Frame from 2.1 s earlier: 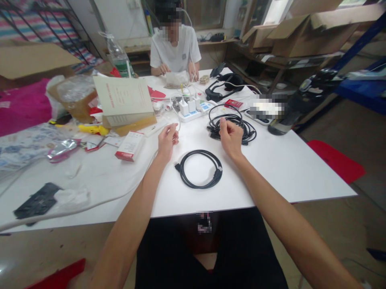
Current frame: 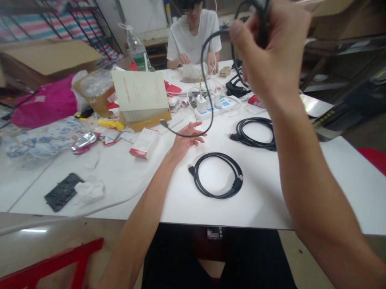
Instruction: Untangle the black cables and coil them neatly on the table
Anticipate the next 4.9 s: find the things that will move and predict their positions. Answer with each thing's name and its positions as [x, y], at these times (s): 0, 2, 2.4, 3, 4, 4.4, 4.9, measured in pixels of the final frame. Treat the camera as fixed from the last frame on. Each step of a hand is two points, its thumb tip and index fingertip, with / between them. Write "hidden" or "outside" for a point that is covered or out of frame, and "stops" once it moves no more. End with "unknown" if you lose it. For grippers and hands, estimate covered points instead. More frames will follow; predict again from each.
black cable: [241, 44] [251, 94] [251, 93] [206, 121] [210, 122] [243, 58] [217, 119]
left hand: [193, 123]/[202, 126] [181, 127]/[184, 120] [182, 128]/[186, 120] [187, 124]/[196, 121] [179, 118]/[198, 123] [178, 118]/[192, 120] [179, 118]/[203, 123]

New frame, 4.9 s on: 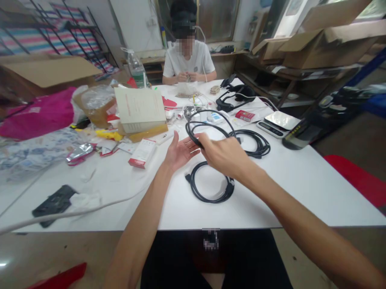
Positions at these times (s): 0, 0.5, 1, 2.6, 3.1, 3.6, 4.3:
black cable: [210, 132] [213, 166] [210, 181] [214, 187] stops
black cable: [251, 143] [251, 143] [251, 143] [246, 139] [280, 62] [202, 117] [237, 111]
left hand: [177, 130]/[198, 134] [193, 148]/[206, 150] [208, 155]/[212, 153] [199, 141]/[201, 142] [195, 138]/[195, 136] [181, 129]/[182, 128] [183, 132]/[185, 130]
right hand: [205, 146]/[202, 141] [196, 187]/[205, 183] [195, 208]/[207, 201] [245, 144]/[245, 146] [309, 53]/[287, 63] [194, 102]/[199, 114] [223, 110]/[228, 110]

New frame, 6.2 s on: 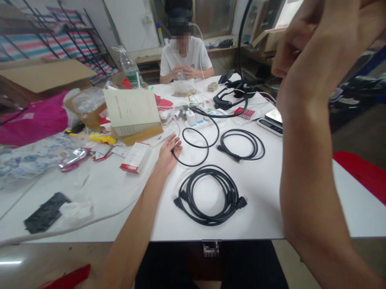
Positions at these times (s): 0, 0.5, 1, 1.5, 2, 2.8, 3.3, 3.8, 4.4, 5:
black cable: [212, 120] [191, 150] [186, 138] [195, 162] [206, 193] [220, 196] stops
black cable: [241, 145] [241, 145] [241, 145] [241, 145] [241, 145] [241, 145] [237, 138] [239, 140] [241, 137] [195, 134]
left hand: [177, 141]/[175, 136] [173, 139]/[174, 135] [167, 134]/[175, 135] [177, 133]/[189, 140] [190, 147]/[205, 152] [212, 177]/[220, 164] [209, 153]/[213, 152] [201, 146]/[203, 145] [194, 143]/[196, 143] [184, 137]/[189, 139]
right hand: [224, 57]/[219, 83] [176, 149]/[185, 148] [181, 146]/[187, 153] unknown

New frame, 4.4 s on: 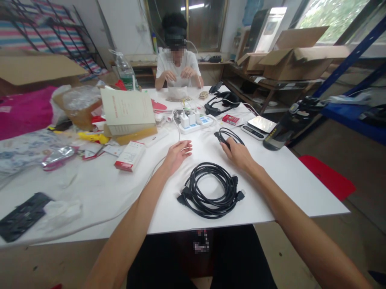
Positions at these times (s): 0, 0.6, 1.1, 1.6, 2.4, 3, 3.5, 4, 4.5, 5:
black cable: [229, 138] [190, 133] [214, 125] [215, 128] [195, 144] [197, 144] [212, 111] [215, 103] [215, 192] [208, 190]
left hand: [189, 142]/[190, 142] [179, 136]/[184, 139] [185, 142]/[185, 140] [182, 139]/[186, 140] [180, 140]/[184, 138] [178, 138]/[183, 136] [185, 140]/[189, 138] [203, 177]/[212, 159] [205, 167]/[210, 160] [203, 175]/[210, 158]
right hand: [221, 144]/[225, 145] [189, 109]/[195, 116] unknown

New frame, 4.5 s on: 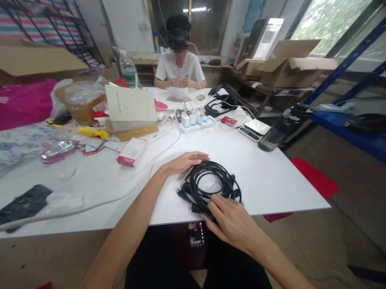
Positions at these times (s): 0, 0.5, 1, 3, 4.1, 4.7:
black cable: hidden hidden [206, 177] [204, 169] [221, 147] [222, 150]
black cable: hidden hidden [206, 177] [204, 169] [221, 147] [222, 150]
black cable: [209, 182] [207, 180] [206, 177] [204, 169] [221, 147] [222, 150]
black cable: [214, 187] [207, 185] [207, 177] [204, 170] [221, 146] [246, 120]
left hand: [205, 164]/[210, 158] [203, 172]/[209, 156] [205, 169]/[210, 155] [179, 139]/[183, 137] [171, 135]/[174, 134] [186, 150]/[186, 150]
right hand: [205, 215]/[211, 215] [201, 211]/[209, 185] [198, 198]/[211, 192] [240, 133]/[239, 146] [212, 163]/[219, 159] [266, 95]/[260, 116]

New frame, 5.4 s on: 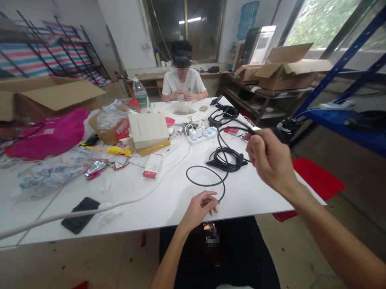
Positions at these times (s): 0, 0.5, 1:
black cable: [222, 157] [233, 170] [245, 167]
left hand: [218, 202]/[216, 191] [190, 184]/[192, 184] [183, 182]/[188, 181]
right hand: [254, 137]/[245, 140] [329, 133]/[310, 146] unknown

